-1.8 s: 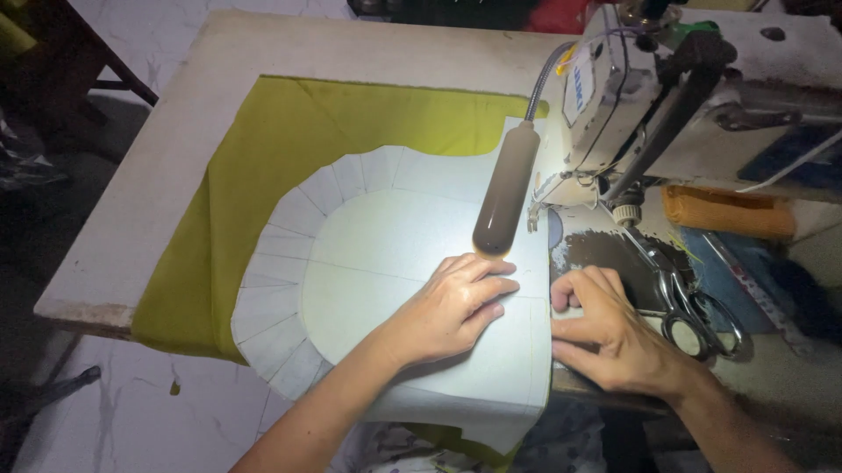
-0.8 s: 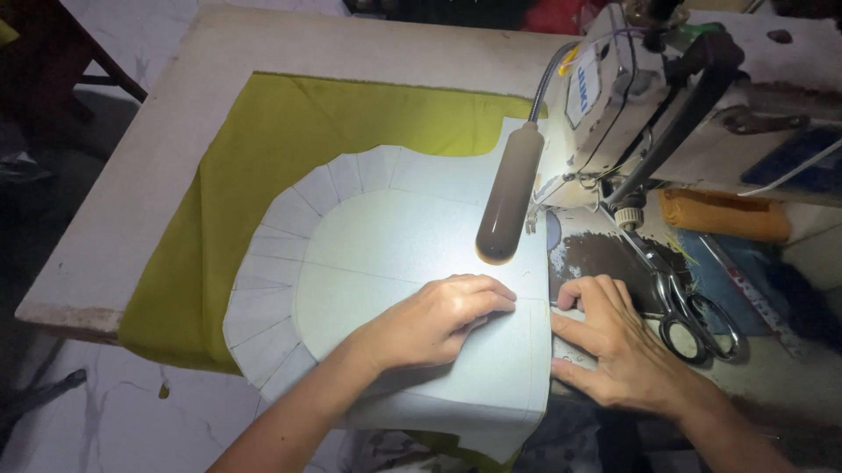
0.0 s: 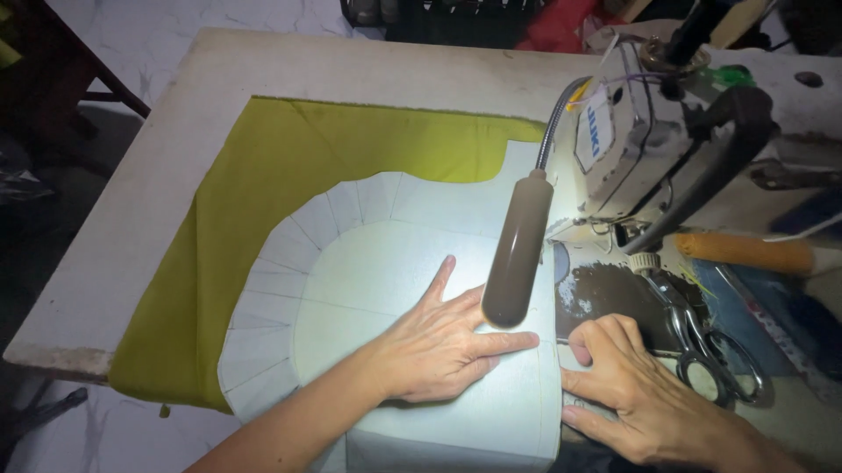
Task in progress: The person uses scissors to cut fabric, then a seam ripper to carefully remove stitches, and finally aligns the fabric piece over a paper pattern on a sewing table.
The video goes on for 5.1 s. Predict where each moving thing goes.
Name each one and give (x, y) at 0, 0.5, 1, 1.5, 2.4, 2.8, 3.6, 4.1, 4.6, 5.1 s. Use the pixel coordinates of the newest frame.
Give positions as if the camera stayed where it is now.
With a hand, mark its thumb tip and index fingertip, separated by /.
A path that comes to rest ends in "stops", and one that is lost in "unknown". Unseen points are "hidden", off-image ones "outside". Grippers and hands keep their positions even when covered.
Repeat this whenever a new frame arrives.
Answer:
white paper pattern: (392, 313) (392, 302) (396, 271) (410, 264) (411, 260) (405, 263) (401, 267) (412, 272) (407, 254) (406, 252)
olive green fabric: (250, 208) (256, 199) (265, 172) (276, 174) (259, 185) (254, 185) (249, 190) (264, 194) (265, 177) (265, 176)
left hand: (498, 357)/(538, 341) (497, 332)/(535, 311) (494, 298)/(524, 288) (467, 308)/(521, 285) (507, 354)/(513, 322) (503, 352)/(508, 325) (498, 352)/(501, 338) (560, 331)/(504, 360) (490, 343)/(505, 302) (486, 337)/(507, 305)
right hand: (561, 409)/(573, 400) (560, 391)/(546, 372) (564, 351)/(558, 331) (567, 351)/(556, 320) (562, 290)/(546, 301) (558, 311)/(559, 321) unknown

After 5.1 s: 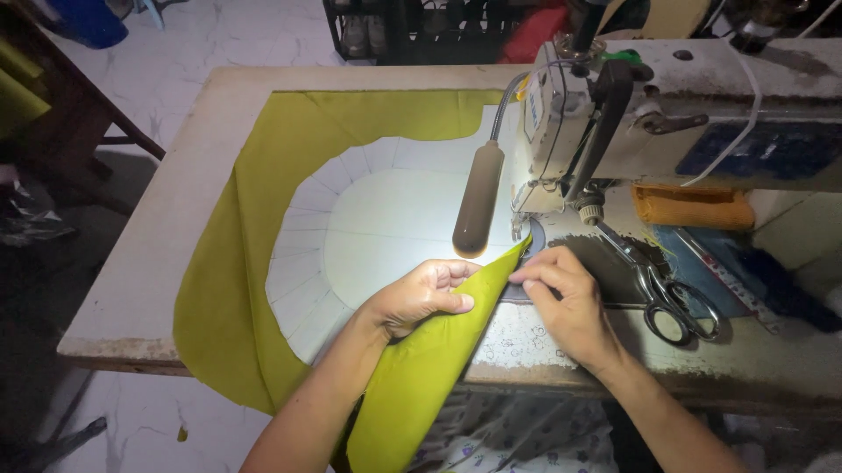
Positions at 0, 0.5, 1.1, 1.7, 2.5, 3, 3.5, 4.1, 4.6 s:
left hand: (474, 304)/(492, 278) (469, 302)/(489, 275) (469, 302)/(490, 278) (473, 302)/(487, 286) (475, 302)/(486, 289) (474, 317)/(493, 303) (496, 372)/(518, 358) (473, 393)/(508, 367) (437, 383)/(491, 325)
right hand: (532, 279)/(515, 278) (524, 279)/(513, 281) (516, 279)/(518, 288) (515, 284)/(505, 288) (517, 295)/(519, 303) (559, 299)/(537, 291) (542, 305)/(531, 312) (562, 296)/(543, 295) (536, 312)/(525, 298)

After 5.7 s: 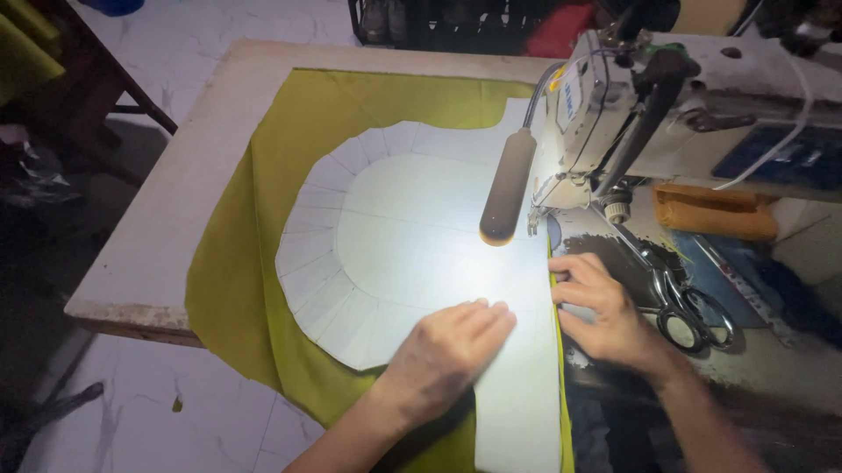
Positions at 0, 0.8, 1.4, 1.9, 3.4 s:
left hand: (491, 322)/(501, 322) (499, 349)/(512, 332) (494, 347)/(508, 333) (495, 345)/(511, 331) (482, 350)/(515, 320)
right hand: (555, 301)/(544, 304) (540, 302)/(538, 307) (567, 324)/(569, 336) (545, 350)/(543, 359) (547, 385)/(530, 367)

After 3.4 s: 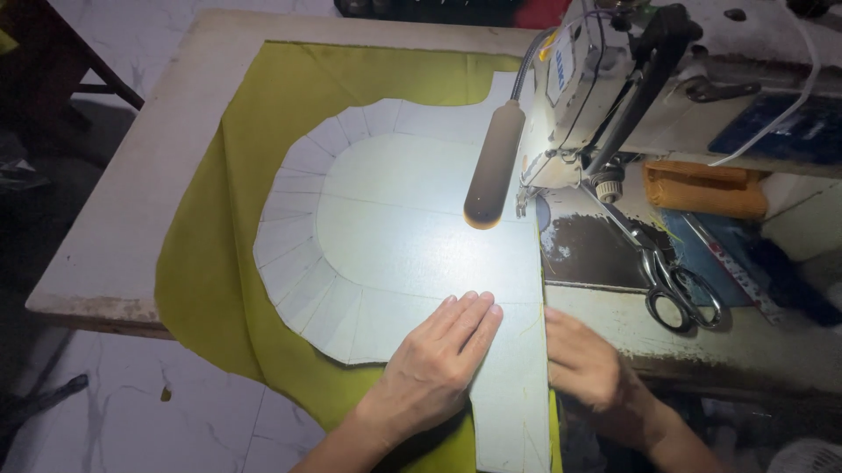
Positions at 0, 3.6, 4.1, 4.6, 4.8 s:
white paper pattern: (408, 206) (409, 191) (413, 162) (415, 135) (416, 126)
olive green fabric: (263, 135) (278, 116) (289, 93) (293, 74) (298, 67)
left hand: (465, 342)/(498, 311) (489, 260)/(507, 198) (500, 230)/(507, 171) (499, 200)/(507, 145) (498, 186)/(505, 137)

